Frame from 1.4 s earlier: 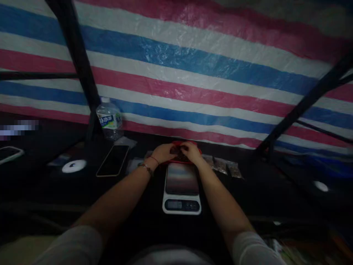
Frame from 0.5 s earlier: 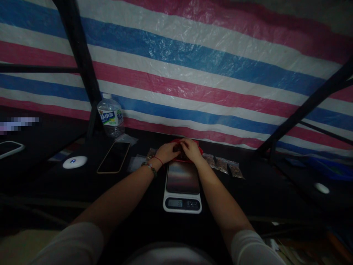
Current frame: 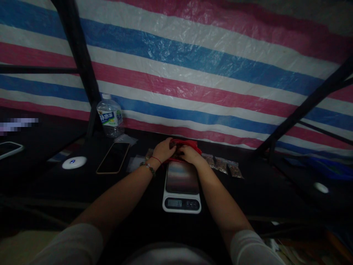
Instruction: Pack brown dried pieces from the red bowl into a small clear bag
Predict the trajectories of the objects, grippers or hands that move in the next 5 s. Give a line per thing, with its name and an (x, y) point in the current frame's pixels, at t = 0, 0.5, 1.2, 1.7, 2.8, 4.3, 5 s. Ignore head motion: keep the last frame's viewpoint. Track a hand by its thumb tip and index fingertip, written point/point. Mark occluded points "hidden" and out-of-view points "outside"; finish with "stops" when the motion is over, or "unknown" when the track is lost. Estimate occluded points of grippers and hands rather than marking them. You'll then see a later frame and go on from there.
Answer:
left hand: (176, 147)/(173, 139) (179, 153)/(179, 147) (178, 148)/(177, 141) (178, 150)/(180, 142) (179, 153)/(178, 148) (180, 154)/(181, 141) (178, 148)/(179, 139)
right hand: (179, 156)/(176, 154) (181, 147)/(177, 144) (181, 157)/(177, 153) (183, 156)/(181, 154) (178, 149)/(174, 145) (183, 146)/(181, 145) (178, 150)/(178, 143)

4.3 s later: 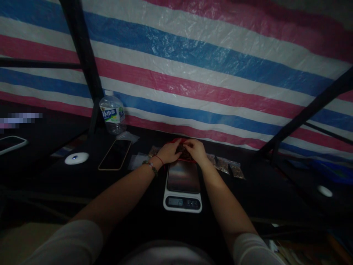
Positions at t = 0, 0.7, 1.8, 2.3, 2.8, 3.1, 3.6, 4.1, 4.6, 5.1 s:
small clear cup: hidden hidden (179, 146) (183, 144) (183, 143) (182, 146) (182, 157) (182, 168) stops
small clear bag of brown pieces: (154, 151) (154, 151) (154, 151) hidden hidden hidden hidden (161, 148) (162, 133) (165, 141)
left hand: (182, 153)/(183, 140) (180, 147)/(181, 137) (173, 134)/(180, 141) (178, 128)/(184, 130) (177, 129)/(185, 131) (170, 122)/(174, 124) (164, 166)/(170, 146) (166, 156)/(167, 147) (168, 135)/(166, 127) (169, 145)/(169, 133)
right hand: (185, 145)/(183, 144) (180, 149)/(180, 142) (175, 151)/(176, 145) (178, 147)/(179, 141) (179, 147)/(179, 138) (180, 148)/(179, 140) (181, 161)/(177, 152) (190, 159)/(188, 148) (192, 146)/(188, 147) (188, 151)/(185, 151)

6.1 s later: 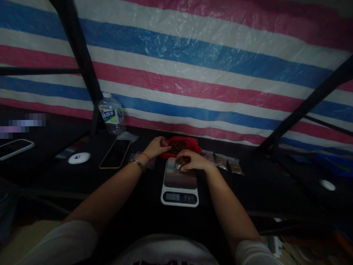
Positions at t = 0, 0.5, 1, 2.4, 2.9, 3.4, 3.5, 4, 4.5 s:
small clear cup: (180, 163) (184, 146) (181, 147) (180, 147) (186, 150) (183, 155) (182, 156) (178, 162) (178, 162)
small clear bag of brown pieces: (164, 142) (170, 146) (173, 148) (172, 150) (160, 145) (161, 150) (164, 151) (178, 147) (179, 148)
left hand: (171, 148)/(167, 141) (176, 152)/(175, 145) (180, 156)/(178, 148) (180, 156)/(179, 148) (162, 134)/(167, 136) (164, 140)/(173, 143) (168, 143)/(176, 146) (153, 140)/(155, 138) (158, 141)/(159, 141)
right hand: (181, 170)/(176, 159) (183, 152)/(182, 143) (181, 152)/(181, 142) (183, 149)/(180, 141) (183, 157)/(181, 146) (181, 149)/(178, 139) (176, 150)/(172, 143) (182, 144)/(180, 143) (186, 146)/(183, 145)

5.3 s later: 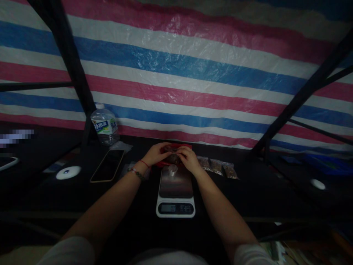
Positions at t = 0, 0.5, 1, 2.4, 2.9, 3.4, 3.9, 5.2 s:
left hand: (172, 153)/(173, 146) (169, 151)/(169, 151) (171, 152)/(170, 152) (174, 155)/(174, 155) (171, 153)/(172, 153) (173, 154)/(174, 155) (174, 155)/(175, 155) (174, 153)/(174, 148)

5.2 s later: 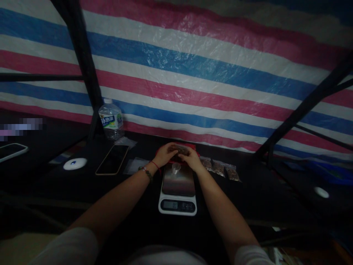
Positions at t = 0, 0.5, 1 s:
small clear bag of brown pieces: (179, 149) (203, 146) (231, 185)
left hand: (178, 151)/(178, 147) (169, 144)/(171, 141) (145, 174)/(150, 159)
right hand: (178, 155)/(179, 148) (203, 146)/(201, 146) (235, 183)/(238, 179)

